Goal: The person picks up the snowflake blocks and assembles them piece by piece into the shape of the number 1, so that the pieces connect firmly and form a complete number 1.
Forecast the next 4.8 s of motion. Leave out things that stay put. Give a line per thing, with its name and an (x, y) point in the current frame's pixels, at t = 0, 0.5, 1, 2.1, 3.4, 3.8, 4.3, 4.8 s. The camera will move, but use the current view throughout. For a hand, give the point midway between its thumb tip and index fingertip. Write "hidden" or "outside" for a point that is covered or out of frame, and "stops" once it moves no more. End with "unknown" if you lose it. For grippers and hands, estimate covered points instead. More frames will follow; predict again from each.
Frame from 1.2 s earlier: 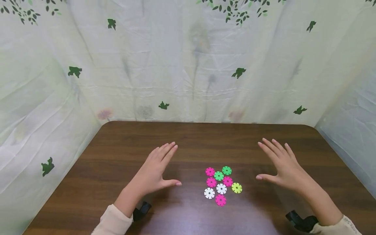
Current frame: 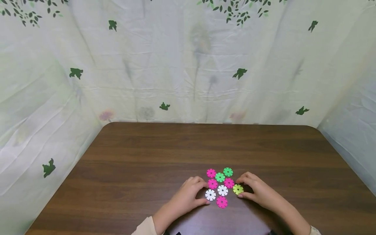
white snowflake block: (211, 195) (211, 193) (206, 173) (209, 172) (199, 167) (199, 169) (199, 172) (202, 174)
yellow snowflake block: (238, 189) (238, 188) (228, 171) (216, 170) (206, 167) (207, 168) (207, 170) (208, 173)
pink snowflake block: (229, 183) (229, 183) (229, 183) (229, 183) (229, 183) (229, 179) (221, 168) (217, 171)
left hand: (204, 194) (205, 192) (201, 175) (205, 173) (202, 168) (203, 168) (203, 171) (205, 174)
right hand: (230, 189) (230, 187) (223, 172) (212, 172) (222, 182) (222, 178) (216, 169) (212, 172)

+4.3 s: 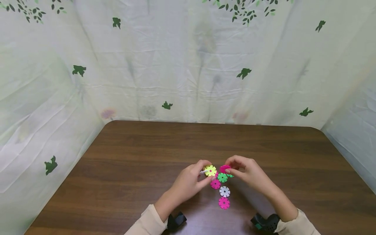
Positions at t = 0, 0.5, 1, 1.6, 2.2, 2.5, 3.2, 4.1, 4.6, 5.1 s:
white snowflake block: (203, 172) (205, 175) (203, 176) (199, 176) (198, 175) (199, 175) (201, 177) (200, 180) hidden hidden
yellow snowflake block: (210, 171) (212, 174) (211, 175) (206, 173) (204, 172) (205, 173) (207, 174) (205, 176) (202, 179) (196, 174)
pink snowflake block: (225, 169) (221, 171) (218, 173) (213, 171) (211, 170) (212, 171) (214, 173) (213, 175) (208, 177) (202, 171)
green snowflake block: (230, 175) (230, 175) (230, 175) (230, 175) (232, 173) (230, 168) (225, 170) (221, 172) (216, 173) (211, 168)
right hand: (220, 170) (216, 173) (214, 173) (220, 168) (225, 172) (224, 167) (221, 172) (216, 172) (214, 171) (217, 177)

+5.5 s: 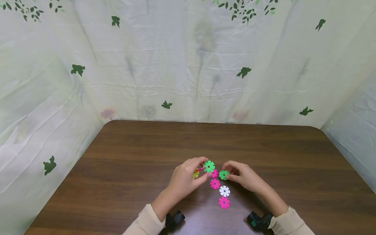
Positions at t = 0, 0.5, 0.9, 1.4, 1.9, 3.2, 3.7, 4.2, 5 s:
pink snowflake block: (201, 169) (202, 173) (203, 175) (203, 176) (204, 178) (203, 179) (197, 175) stops
green snowflake block: (209, 166) (211, 171) (212, 173) (213, 174) (213, 175) (211, 174) (203, 170) stops
green snowflake block: (224, 175) (224, 168) (222, 170) (221, 172) (221, 173) (218, 172) (212, 168) (208, 167) (209, 170)
white snowflake block: (225, 191) (225, 191) (225, 191) (225, 191) (225, 191) (225, 191) (225, 191) (225, 191) (225, 171)
left hand: (203, 167) (207, 171) (208, 174) (209, 175) (209, 175) (211, 174) (206, 169) (203, 168) (205, 170)
right hand: (218, 174) (221, 168) (220, 171) (218, 174) (215, 174) (212, 172) (218, 177) (218, 190) (219, 171)

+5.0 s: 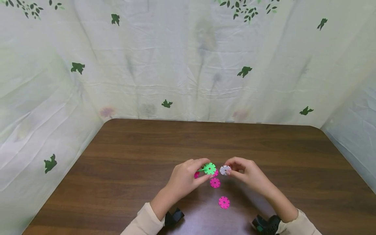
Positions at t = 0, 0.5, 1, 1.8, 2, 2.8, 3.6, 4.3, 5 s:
green snowflake block: (201, 170) (203, 172) (203, 173) (203, 174) (202, 172) (198, 174) (191, 169) (195, 173) (198, 177)
green snowflake block: (210, 169) (211, 171) (212, 173) (211, 174) (210, 172) (205, 170) (195, 165) (199, 169) (202, 173)
white snowflake block: (225, 170) (221, 169) (221, 170) (220, 171) (220, 170) (213, 169) (204, 163) (207, 168) (210, 173)
pink snowflake block: (224, 202) (224, 202) (224, 202) (224, 202) (224, 202) (224, 202) (225, 205) (225, 174) (219, 171)
right hand: (219, 171) (216, 171) (215, 172) (212, 173) (215, 172) (213, 173) (219, 204) (219, 174) (213, 173)

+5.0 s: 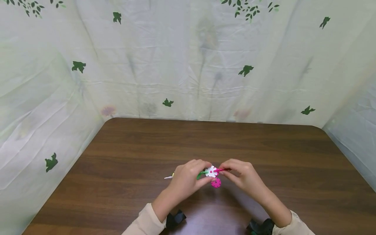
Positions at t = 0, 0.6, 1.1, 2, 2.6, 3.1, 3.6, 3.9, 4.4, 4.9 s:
white snowflake block: (169, 178) (172, 172) (168, 170) (157, 168) (164, 174) (165, 176) (165, 176) (164, 174) (164, 176) (161, 182)
yellow snowflake block: (173, 175) (173, 173) (173, 171) (161, 167) (168, 173) (170, 174) (170, 174) (170, 174) (168, 174) (167, 178)
green snowflake block: (203, 172) (205, 171) (199, 169) (189, 164) (197, 173) (199, 175) (199, 176) (198, 176) (197, 175) hidden
white snowflake block: (211, 172) (212, 171) (208, 171) (195, 158) (204, 168) (205, 171) (206, 171) (205, 172) (204, 169) hidden
pink snowflake block: (220, 170) (220, 170) (216, 170) (202, 157) (211, 167) (213, 170) (213, 171) (213, 171) stops
pink snowflake block: (216, 183) (216, 183) (216, 183) (218, 185) (223, 166) (222, 168) (222, 169) (222, 169) (221, 167) (218, 170)
left hand: (208, 173) (209, 170) (209, 169) (196, 158) (205, 167) (208, 170) (209, 171) (208, 172) (207, 171) (210, 172)
right hand: (214, 173) (216, 171) (213, 168) (211, 183) (218, 168) (217, 170) (216, 170) (215, 171) (216, 170) (213, 171)

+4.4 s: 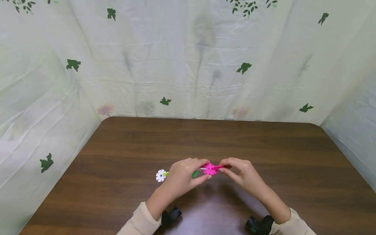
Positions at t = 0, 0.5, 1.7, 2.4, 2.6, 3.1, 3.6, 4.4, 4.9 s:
white snowflake block: (161, 176) (158, 182) (144, 179) (148, 181) (149, 182) (150, 184) (155, 184) (178, 189) (205, 213)
yellow snowflake block: (166, 174) (165, 178) (152, 174) (157, 178) (159, 179) (160, 180) (163, 181) (184, 186) (207, 202)
pink snowflake block: hidden hidden (156, 174) (163, 176) (165, 178) (167, 179) (170, 180) (191, 182) (210, 194)
green snowflake block: hidden hidden hidden hidden hidden hidden hidden (199, 177) (213, 184)
green snowflake block: (195, 174) hidden hidden hidden hidden hidden hidden (205, 174) (214, 176)
white snowflake block: (202, 168) hidden (185, 165) (193, 172) (195, 174) hidden hidden (212, 170) (216, 168)
pink snowflake block: (210, 170) (208, 172) (190, 160) (198, 166) (200, 168) (203, 172) (205, 174) (220, 166) (219, 160)
pink snowflake block: (219, 166) (216, 169) (198, 157) (206, 166) (208, 168) (210, 171) (213, 173) (227, 163) (221, 153)
pink snowflake block: hidden hidden (216, 177) (220, 166) (219, 167) (219, 169) (222, 173) (235, 160) (224, 145)
left hand: (205, 170) (208, 172) (192, 158) (201, 166) (203, 169) (206, 172) (208, 174) (193, 175) (207, 175)
right hand: (214, 170) (211, 170) (209, 177) (214, 167) (213, 168) (212, 171) (208, 174) (221, 164) (219, 147)

